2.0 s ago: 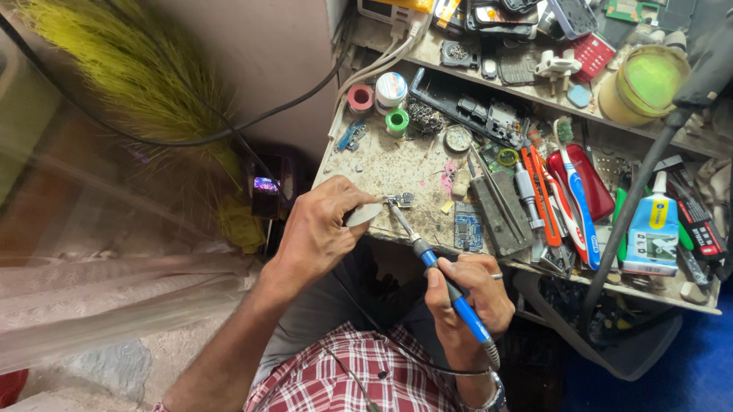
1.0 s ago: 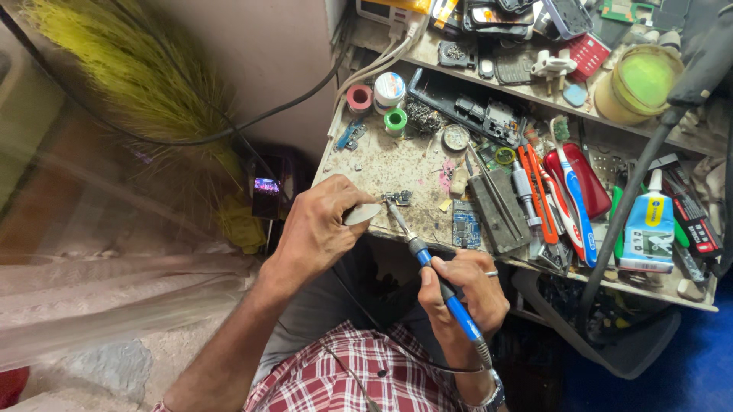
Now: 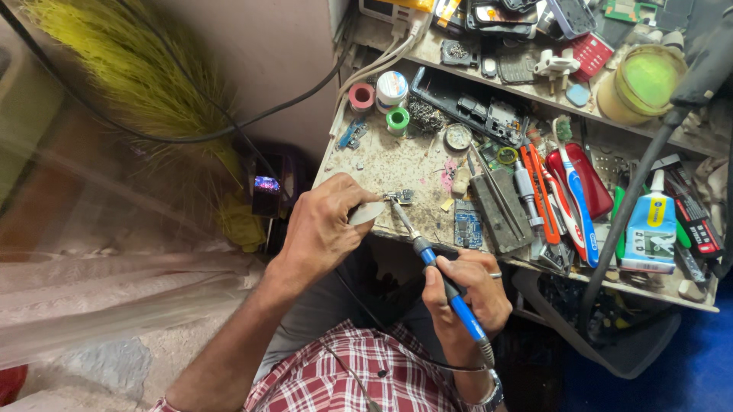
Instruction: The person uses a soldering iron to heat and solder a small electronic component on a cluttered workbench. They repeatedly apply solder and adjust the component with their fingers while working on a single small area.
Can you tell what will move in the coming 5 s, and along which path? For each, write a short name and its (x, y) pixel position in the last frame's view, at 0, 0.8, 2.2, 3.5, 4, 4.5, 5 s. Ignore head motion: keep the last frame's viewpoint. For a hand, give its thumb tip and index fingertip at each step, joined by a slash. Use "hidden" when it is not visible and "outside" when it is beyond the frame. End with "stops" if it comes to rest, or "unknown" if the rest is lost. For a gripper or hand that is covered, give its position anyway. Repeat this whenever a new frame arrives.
blue soldering iron: (440, 274) (440, 272) (500, 281) (509, 275) (453, 188) (446, 189) (448, 193)
small black circuit board: (401, 197) (401, 197) (413, 193) (417, 190) (414, 200) (408, 201) (408, 199)
left hand: (372, 217)/(376, 198) (372, 219)/(375, 201) (399, 215)/(408, 187) (405, 214)/(405, 192) (397, 207)/(402, 190) (393, 212)/(395, 188) (393, 204)/(387, 190)
right hand: (429, 265)/(442, 264) (432, 263)/(444, 261) (493, 272)/(504, 269) (498, 270)/(512, 261) (430, 218)/(437, 207) (425, 217)/(433, 204) (422, 216)/(435, 208)

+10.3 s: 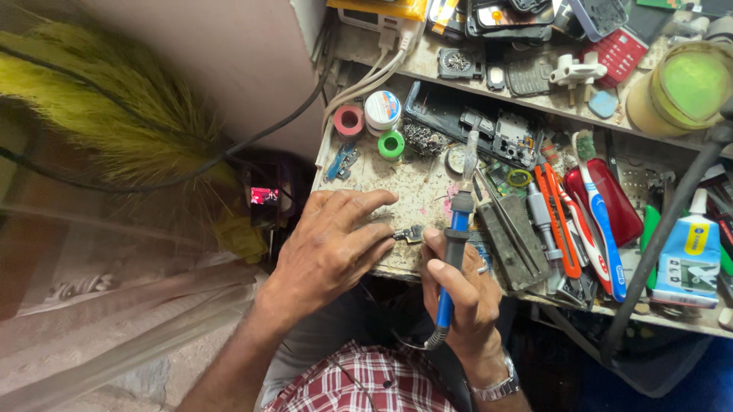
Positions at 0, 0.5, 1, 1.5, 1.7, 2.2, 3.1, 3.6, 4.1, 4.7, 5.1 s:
blue soldering iron: (457, 237) (492, 246) (508, 256) (503, 256) (503, 256) (512, 266) (494, 269) (492, 268) (448, 229) (435, 228) (454, 242)
white solder wire spool: hidden hidden hidden hidden hidden (357, 234) (357, 242) (354, 244) (321, 254) (322, 265) (343, 275)
small black circuit board: (409, 235) (401, 217) stops
left hand: (392, 248)/(387, 229) (399, 247)/(390, 222) (396, 243)/(398, 205) (397, 245)/(400, 206) (396, 246)/(399, 205) (371, 251)/(360, 215) (370, 255)/(357, 217) (368, 250)/(354, 222) (350, 241)/(347, 227) (354, 248)/(349, 238) (370, 263)/(367, 253)
right hand: (424, 250)/(443, 262) (441, 257)/(480, 275) (460, 267)/(500, 282) (458, 266)/(493, 279) (457, 265)/(492, 279) (462, 278)/(500, 292) (450, 284)/(484, 296) (446, 285)/(479, 295) (409, 260)/(434, 257) (402, 252)/(417, 255) (406, 269)/(435, 272)

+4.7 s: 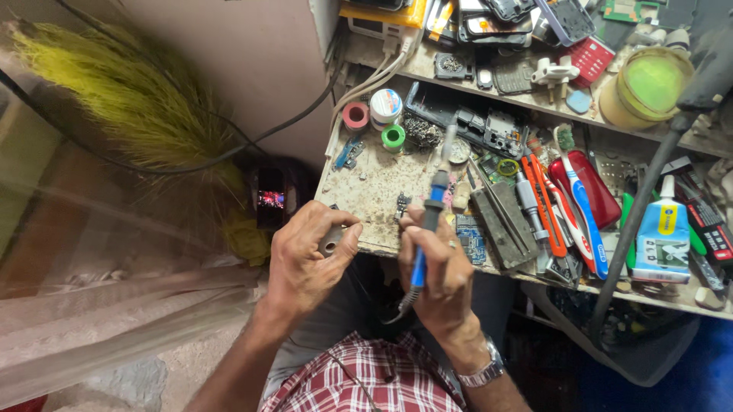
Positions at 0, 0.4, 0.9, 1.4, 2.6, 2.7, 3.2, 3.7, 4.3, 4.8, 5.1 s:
blue soldering iron: (433, 209) (450, 221) (461, 212) (434, 233) (483, 238) (494, 252) (487, 283) (463, 226) (487, 254) (480, 287) (464, 292)
white solder wire spool: (330, 243) (348, 253) (353, 261) (357, 269) hidden hidden hidden hidden hidden hidden hidden
left hand: (359, 229)/(355, 219) (373, 242)/(371, 233) (390, 262)/(389, 247) (389, 265)/(384, 256) (387, 223)/(383, 211) (386, 223)/(380, 216) (396, 238)/(391, 228) (407, 272)/(407, 256) (392, 235)/(383, 235) (393, 229)/(384, 234) (394, 228)/(385, 233)
right hand: (403, 235)/(416, 231) (407, 248)/(433, 245) (416, 254)/(451, 236) (404, 264)/(435, 260) (451, 271)/(474, 266) (471, 289)/(490, 274) (494, 318)/(505, 281) (422, 271)/(457, 258) (488, 300)/(511, 257) (482, 303)/(499, 273) (454, 295)/(469, 274)

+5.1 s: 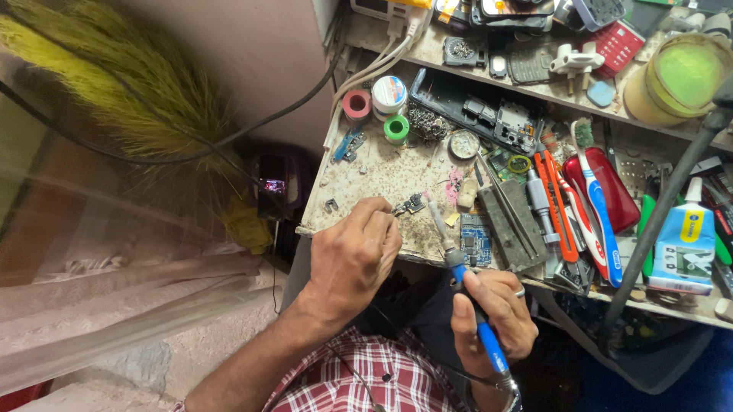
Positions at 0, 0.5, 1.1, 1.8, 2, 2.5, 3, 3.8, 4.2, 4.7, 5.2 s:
blue soldering iron: (468, 292) (455, 295) (451, 293) (449, 297) (452, 296) (452, 295) (451, 295) (452, 292) (454, 291) stops
right hand: (457, 295)/(474, 274) (449, 292)/(458, 285) (443, 289)/(451, 284) (442, 289)/(451, 288) (444, 288)/(453, 287) (444, 288)/(453, 287) (445, 287)/(453, 285) (445, 285)/(456, 283) (447, 285)/(457, 281) (449, 287)/(459, 280) (452, 286)/(463, 279)

